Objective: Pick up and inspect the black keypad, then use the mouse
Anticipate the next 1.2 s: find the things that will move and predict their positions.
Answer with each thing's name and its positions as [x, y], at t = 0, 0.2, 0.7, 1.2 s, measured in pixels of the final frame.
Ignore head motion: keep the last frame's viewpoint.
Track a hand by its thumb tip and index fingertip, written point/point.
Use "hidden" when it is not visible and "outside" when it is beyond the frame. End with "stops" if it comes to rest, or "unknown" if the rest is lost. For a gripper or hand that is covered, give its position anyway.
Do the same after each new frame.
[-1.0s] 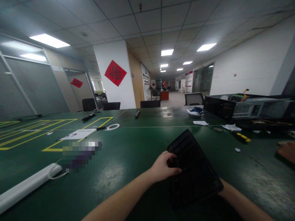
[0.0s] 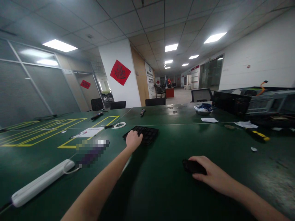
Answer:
black computer mouse: [194, 166] [193, 166] [229, 152] [230, 153]
left hand: [141, 135]/[137, 136] [140, 154]/[139, 153] [138, 156]/[136, 154] [125, 140]/[122, 148]
right hand: [195, 175]/[189, 161] [193, 175]/[188, 161] [225, 152]/[231, 145] [224, 148]/[232, 145]

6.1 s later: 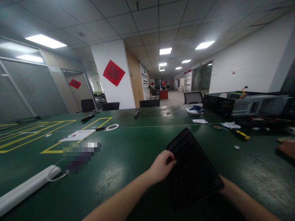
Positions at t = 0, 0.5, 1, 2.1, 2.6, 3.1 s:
black keypad: [193, 169] [193, 169] [187, 161] [134, 135] stops
black computer mouse: hidden hidden hidden [187, 168] [213, 153] [213, 153]
left hand: [175, 162]/[175, 161] [175, 166]/[174, 157] [170, 161]/[167, 154] [138, 159]/[137, 158] [138, 159]/[138, 158] [130, 159]/[129, 161]

